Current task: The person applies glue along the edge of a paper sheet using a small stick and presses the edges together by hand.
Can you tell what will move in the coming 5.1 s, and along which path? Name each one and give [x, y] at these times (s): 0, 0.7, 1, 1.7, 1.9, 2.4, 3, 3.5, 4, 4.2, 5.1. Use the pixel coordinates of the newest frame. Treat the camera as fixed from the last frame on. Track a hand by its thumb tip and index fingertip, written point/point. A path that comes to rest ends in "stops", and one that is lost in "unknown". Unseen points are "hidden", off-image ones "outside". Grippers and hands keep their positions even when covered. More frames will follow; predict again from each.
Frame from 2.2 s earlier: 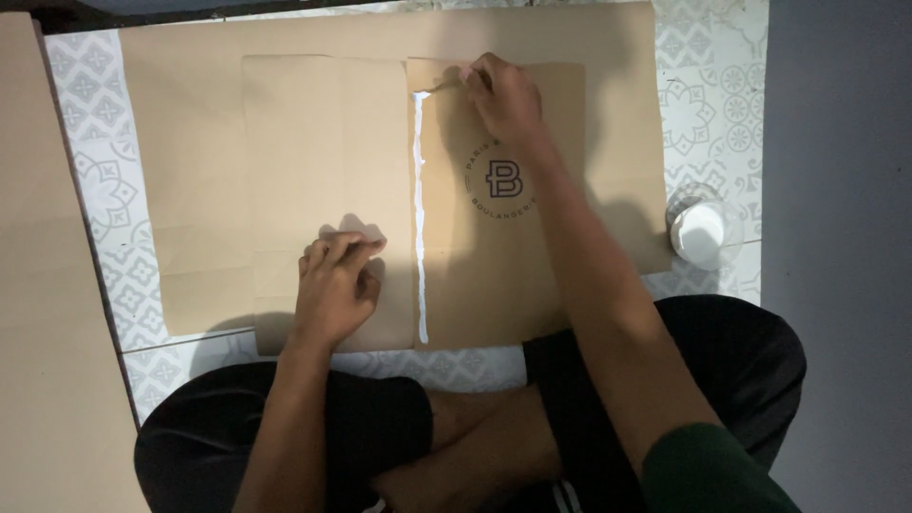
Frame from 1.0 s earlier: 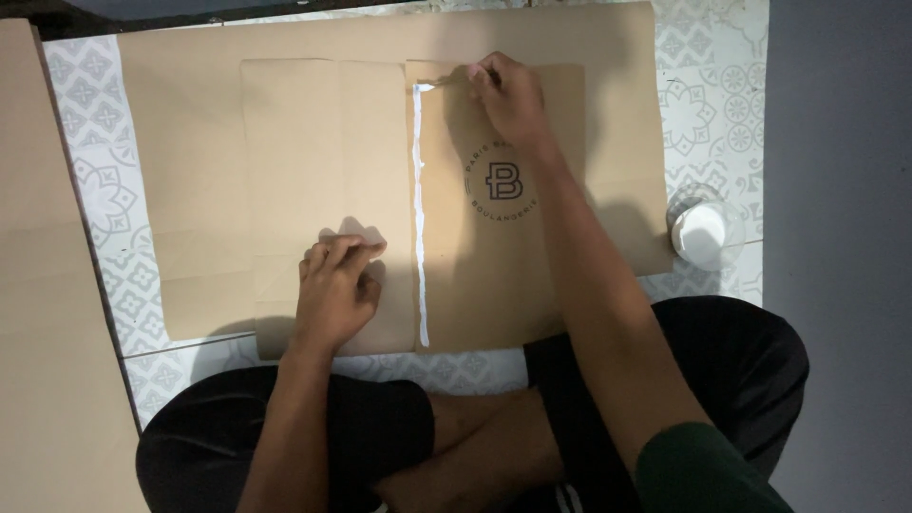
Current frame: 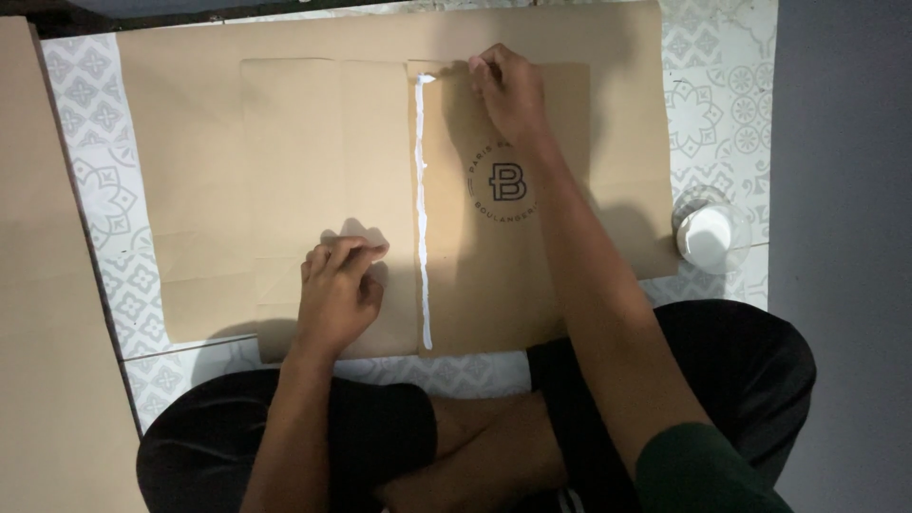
thin glue applicator stick: [455, 70] [454, 70] [451, 69] [456, 105] [453, 137] [448, 161] [449, 132] [451, 108] [470, 99] [536, 97] [746, 240]
left hand: [368, 285]/[384, 252] [366, 285]/[384, 252] [367, 285]/[384, 252] [366, 282]/[382, 250] [364, 282]/[382, 250] [369, 281]/[381, 250] [369, 282]/[382, 251] [365, 283]/[382, 251] [365, 280]/[381, 250] [364, 279]/[382, 247] [294, 256]/[250, 258]
right hand: [473, 60]/[473, 80] [473, 57]/[475, 81] [472, 59]/[475, 77] [474, 94]/[479, 116] [469, 124]/[473, 142] [467, 148]/[466, 156] [471, 122]/[469, 132] [471, 101]/[474, 120] [496, 101]/[490, 115] [561, 94]/[565, 120] [767, 247]/[758, 252]

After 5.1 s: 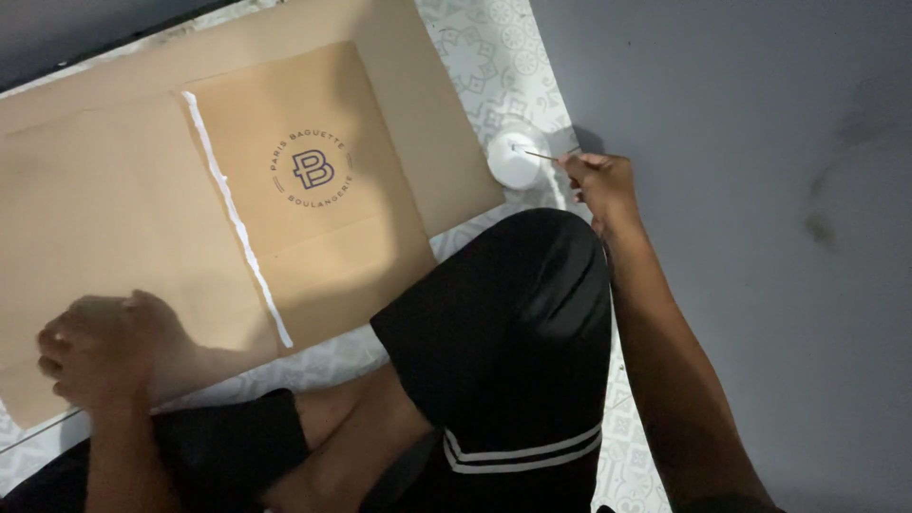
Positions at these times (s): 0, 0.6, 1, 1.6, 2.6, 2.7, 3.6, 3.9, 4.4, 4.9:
brown paper bag sheet with printed logo: [249, 209] [249, 209] [263, 214] [251, 222] [256, 224] [256, 222] [261, 257] [240, 271] [249, 272] [254, 272]
thin glue applicator stick: [546, 157] [544, 167] [547, 172] hidden [539, 174] stops
left hand: [132, 309]/[87, 325] [126, 312]/[64, 311] [98, 315]/[67, 312] [83, 329]/[67, 307] [119, 248]/[109, 187] [123, 249]/[120, 192] [241, 282]/[192, 235] [245, 283]/[184, 239] [208, 271]/[152, 244] [219, 271]/[167, 245]
right hand: [561, 156]/[561, 164] [560, 173]/[556, 171] [576, 178]/[571, 180] [480, 159]/[482, 127] [350, 277]/[330, 220] [347, 274]/[339, 214] [333, 314]/[326, 276] [260, 216]/[217, 186] [224, 243]/[199, 204] [240, 234]/[204, 196]

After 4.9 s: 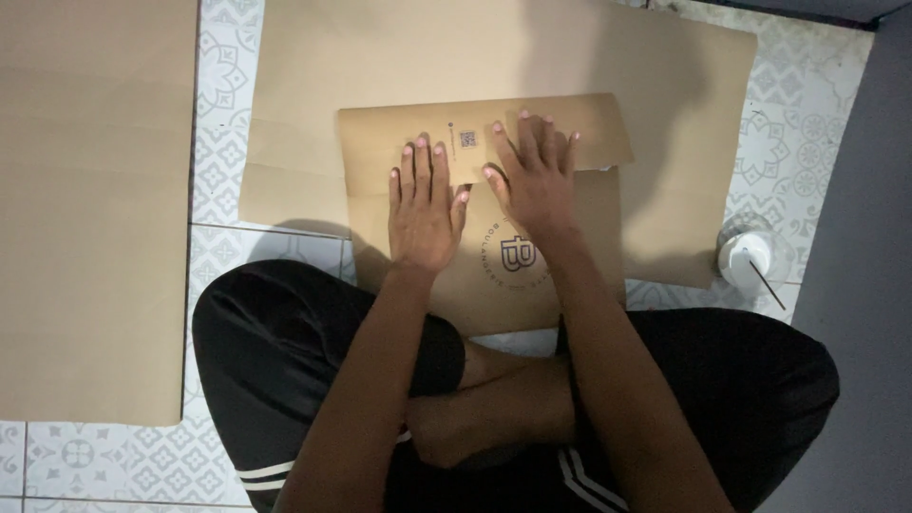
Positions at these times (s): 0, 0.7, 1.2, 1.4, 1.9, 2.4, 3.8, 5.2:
left hand: [465, 193]/[443, 146] [446, 176]/[420, 135] [444, 177]/[421, 137] [443, 176]/[420, 137] [444, 179]/[422, 140] [441, 179]/[419, 141] [465, 169]/[450, 128] [425, 174]/[364, 140]
right hand: [487, 170]/[492, 125] [492, 165]/[498, 122] [491, 166]/[498, 123] [492, 163]/[498, 121] [468, 162]/[480, 112] [504, 137]/[535, 94] [506, 141]/[519, 94] [440, 183]/[465, 134]

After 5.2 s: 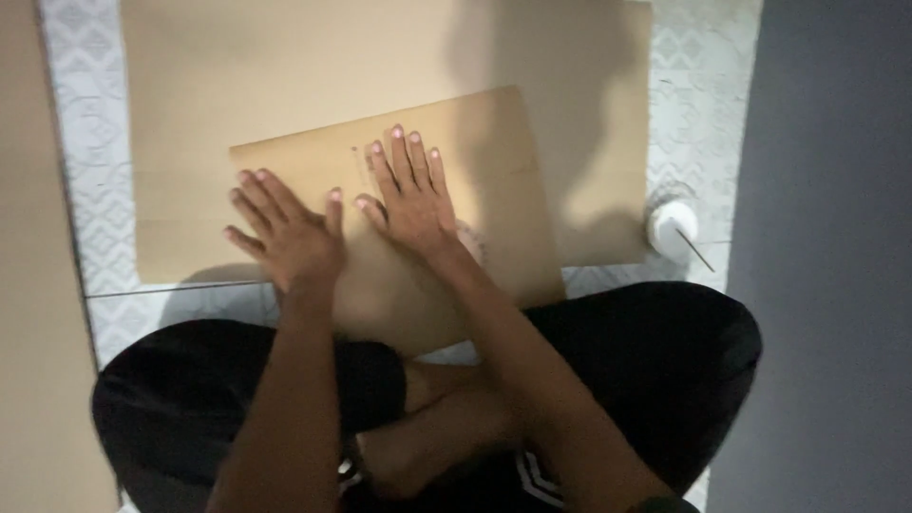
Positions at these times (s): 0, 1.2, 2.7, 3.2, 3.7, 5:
left hand: [335, 196]/[260, 172] [338, 190]/[261, 171] [345, 238]/[281, 217] [380, 239]/[340, 196] [379, 243]/[337, 197] [390, 243]/[338, 193]
right hand: [357, 201]/[372, 146] [396, 175]/[418, 126] [381, 192]/[403, 133] [380, 188]/[404, 132] [354, 239]/[364, 179] [451, 196]/[472, 148]

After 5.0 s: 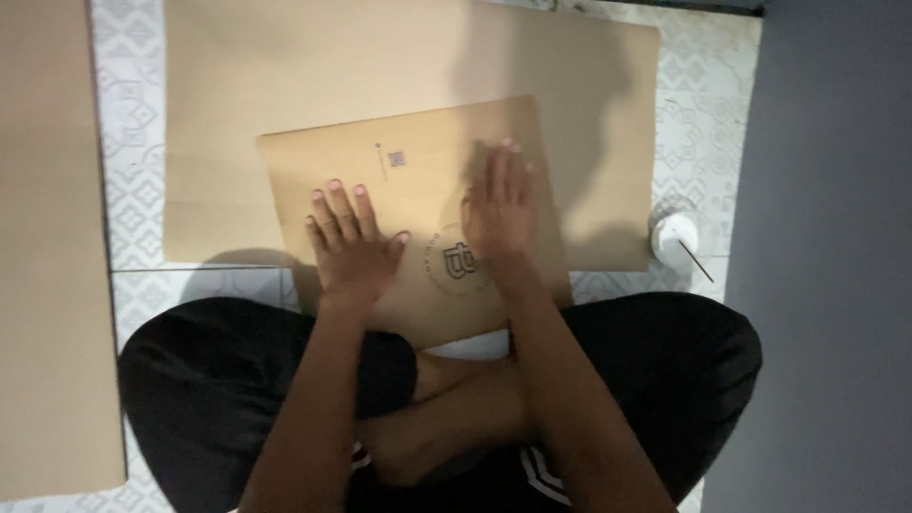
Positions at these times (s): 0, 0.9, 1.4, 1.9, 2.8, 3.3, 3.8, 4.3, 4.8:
left hand: [404, 239]/[357, 188] [357, 222]/[299, 205] [393, 176]/[365, 137] [322, 157]/[260, 136] [320, 155]/[255, 135] [319, 155]/[257, 138] [321, 153]/[259, 137] [324, 150]/[272, 121] [384, 183]/[360, 139]
right hand: [465, 197]/[488, 152] [384, 234]/[391, 180] [388, 233]/[391, 178] [387, 235]/[393, 180] [383, 169]/[401, 118] [470, 139]/[511, 98] [482, 132]/[533, 91] [383, 192]/[419, 143] [421, 187]/[458, 145]

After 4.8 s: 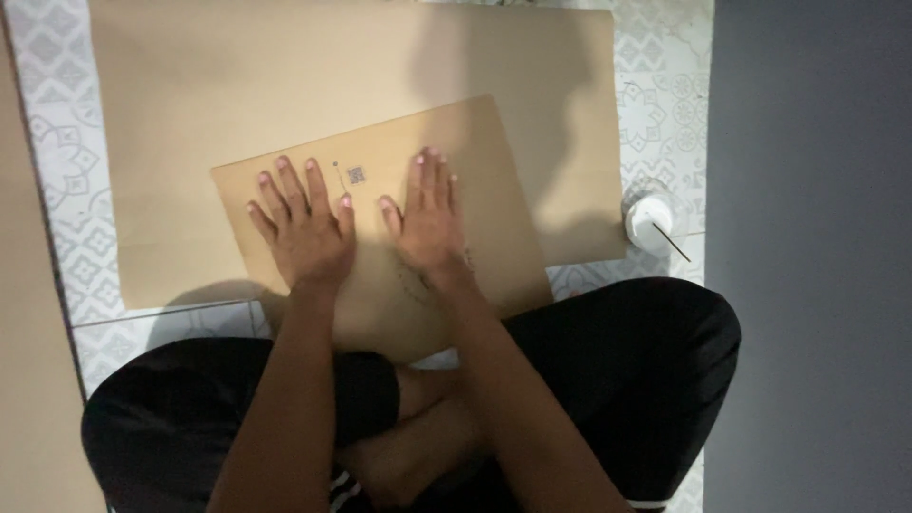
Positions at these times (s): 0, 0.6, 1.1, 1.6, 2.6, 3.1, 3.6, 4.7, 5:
left hand: [345, 201]/[313, 160] [348, 202]/[313, 162] [359, 251]/[309, 216] [339, 261]/[283, 226] [342, 255]/[295, 223] [362, 255]/[322, 216] [342, 268]/[320, 218] [386, 247]/[377, 201] [387, 246]/[377, 201]
right hand: [384, 201]/[416, 154] [482, 181]/[517, 152] [368, 240]/[384, 183] [340, 259]/[324, 207] [344, 267]/[332, 211] [359, 255]/[361, 200] [366, 255]/[367, 203] [411, 220]/[439, 173] [442, 196]/[478, 159]

